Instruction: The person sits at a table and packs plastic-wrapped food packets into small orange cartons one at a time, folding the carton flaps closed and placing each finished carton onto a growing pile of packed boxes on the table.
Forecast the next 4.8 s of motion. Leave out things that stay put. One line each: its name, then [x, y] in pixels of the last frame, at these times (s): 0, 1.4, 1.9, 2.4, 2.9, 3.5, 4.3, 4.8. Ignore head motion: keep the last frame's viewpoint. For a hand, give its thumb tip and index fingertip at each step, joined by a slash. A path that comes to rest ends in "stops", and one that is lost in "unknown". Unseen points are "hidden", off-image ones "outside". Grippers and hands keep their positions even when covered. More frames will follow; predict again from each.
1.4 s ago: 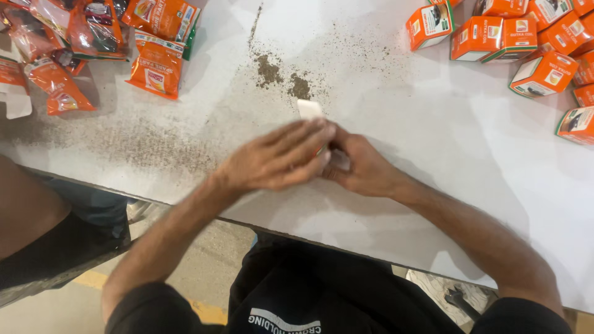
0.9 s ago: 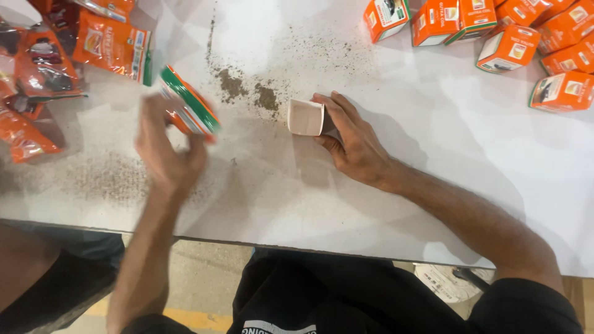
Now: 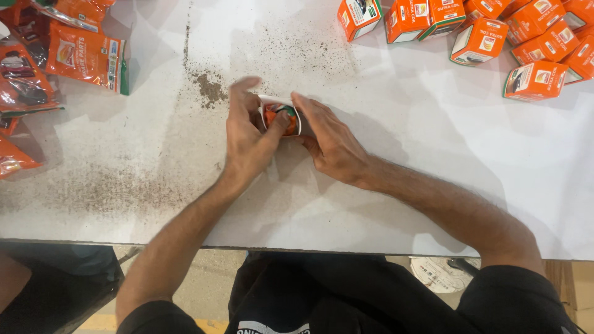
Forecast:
small orange carton: [280, 119] [323, 88] outside outside stops
small orange carton: hidden hidden hidden outside [360, 42] [385, 30] [390, 59] [376, 50]
orange plastic packet: hidden hidden hidden hidden hidden outside [383, 75] [358, 56]
left hand: [281, 116]/[272, 102] [322, 123]/[308, 109] unknown
right hand: [302, 142]/[299, 97] [328, 118]/[324, 65] outside outside [355, 72]/[370, 21] [372, 71]/[385, 15] [372, 97]/[387, 48] [373, 89]/[379, 45]

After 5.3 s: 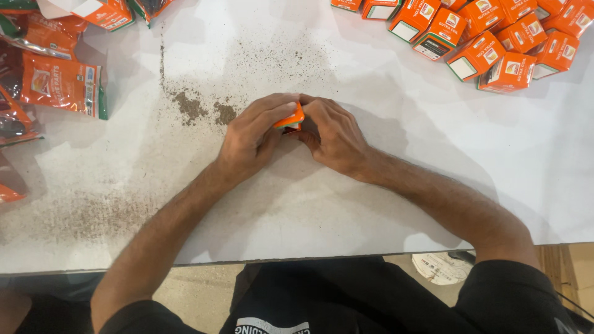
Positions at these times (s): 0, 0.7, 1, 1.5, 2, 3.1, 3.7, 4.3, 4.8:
small orange carton: [290, 117] [285, 114] [358, 26] stops
small orange carton: [102, 11] [102, 11] [191, 55] [283, 101] [277, 107] [270, 114] [276, 121] [278, 121] [319, 21]
small orange carton: hidden hidden hidden [38, 21] [38, 21] [38, 21] [38, 21] [38, 21] [207, 93]
orange plastic packet: hidden hidden hidden outside [270, 119] [272, 119] hidden hidden hidden
left hand: [283, 125]/[288, 108] [271, 141]/[271, 124] [123, 37]/[116, 13] [163, 6]/outside [277, 123]/[264, 112] [260, 119]/[268, 109] [276, 137]/[273, 124] [261, 147]/[270, 122] [228, 82]/[205, 49]
right hand: [298, 134]/[303, 113] [297, 125]/[298, 86] [274, 120]/[288, 64] [278, 124]/[283, 83] [285, 138]/[284, 97] [285, 137]/[270, 111] [289, 140]/[289, 107] [284, 132]/[283, 92] [255, 144]/[263, 76]

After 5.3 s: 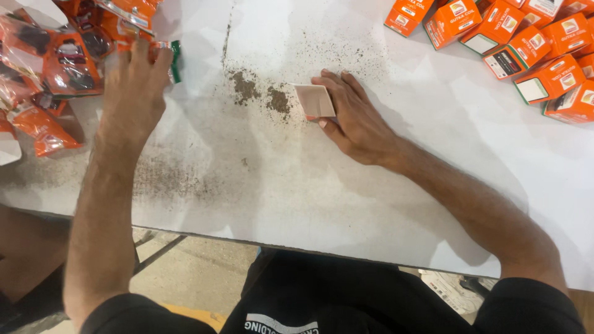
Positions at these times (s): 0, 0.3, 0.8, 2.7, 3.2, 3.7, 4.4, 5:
small orange carton: [316, 101] [318, 105] [317, 114] [367, 45] [369, 51] stops
small orange carton: hidden hidden hidden hidden [335, 73] [326, 81] [330, 124] [315, 122]
orange plastic packet: [153, 56] [257, 104] [314, 111] hidden hidden hidden hidden hidden
left hand: [161, 79]/[166, 53] [265, 118]/[260, 105] [318, 113]/[312, 106] [102, 38]/[93, 17] [315, 65]/[312, 65] unknown
right hand: [319, 124]/[319, 83] [316, 130]/[323, 93] [318, 133]/[317, 97] [333, 83]/[355, 48] [314, 112]/[342, 56] [317, 110]/[328, 63] [316, 142]/[322, 104] [315, 147]/[322, 108]

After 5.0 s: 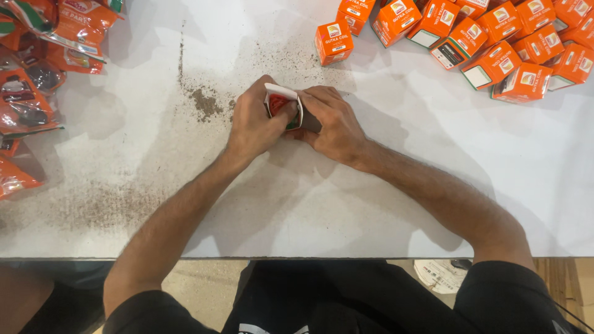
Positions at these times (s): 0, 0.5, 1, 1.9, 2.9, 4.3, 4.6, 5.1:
small orange carton: [286, 109] [282, 112] [288, 117] [278, 111] [426, 40] stops
small orange carton: hidden hidden hidden hidden hidden [315, 117] [304, 115] [291, 111]
orange plastic packet: hidden hidden hidden hidden hidden [306, 119] [307, 116] [295, 111]
left hand: [291, 107]/[282, 99] [269, 103]/[278, 97] [284, 133]/[289, 106] [271, 136]/[265, 116] unknown
right hand: [291, 136]/[292, 96] [288, 131]/[280, 103] [296, 135]/[304, 108] [279, 125]/[274, 76] [312, 45]/[318, 2] [310, 136]/[312, 109] [306, 141]/[306, 104] [308, 133]/[303, 104]

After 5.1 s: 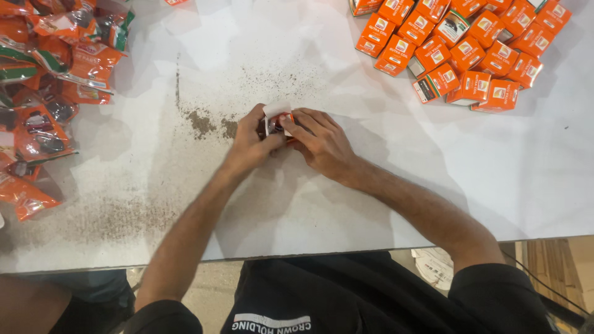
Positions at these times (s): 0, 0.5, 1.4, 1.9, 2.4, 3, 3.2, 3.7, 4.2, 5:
small orange carton: [279, 123] [292, 126] [312, 85] [341, 26] stops
small orange carton: hidden hidden hidden [269, 64] [275, 75] [285, 118] [283, 121] [264, 118] [268, 121] [277, 116]
orange plastic packet: hidden hidden hidden hidden outside [270, 117] [274, 121] [265, 120] hidden hidden
left hand: [275, 129]/[279, 121] [283, 122]/[290, 111] [257, 115]/[259, 92] [256, 73]/[269, 23] outside [264, 120]/[265, 103] [270, 118]/[270, 116] [264, 110]/[264, 106] [262, 113]/[268, 109] [276, 138]/[275, 129]
right hand: [291, 143]/[283, 120] [296, 141]/[300, 129] [298, 95]/[314, 60] [263, 82]/[274, 37] [271, 86]/[279, 49] [276, 130]/[273, 102] [279, 132]/[275, 102] [270, 138]/[275, 91] [273, 135]/[271, 110] [280, 130]/[278, 100]

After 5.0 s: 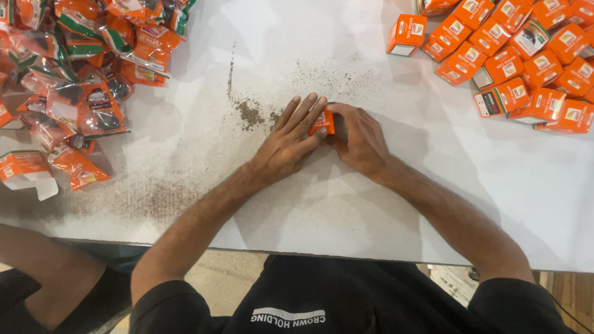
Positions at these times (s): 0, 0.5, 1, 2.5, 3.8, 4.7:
small orange carton: [322, 122] outside stops
small orange carton: hidden outside [328, 74] [321, 116] [311, 120] [304, 112]
orange plastic packet: hidden hidden outside [323, 110] [316, 122] [304, 115]
left hand: [323, 146]/[323, 137] outside outside [308, 121]/[306, 103] [297, 117]/[297, 113] [293, 118]/[304, 105]
right hand: [327, 138]/[332, 109] [315, 103]/[339, 53] [323, 93]/[337, 54] [320, 131]/[326, 82] [311, 136]/[318, 109] [314, 132]/[310, 104]

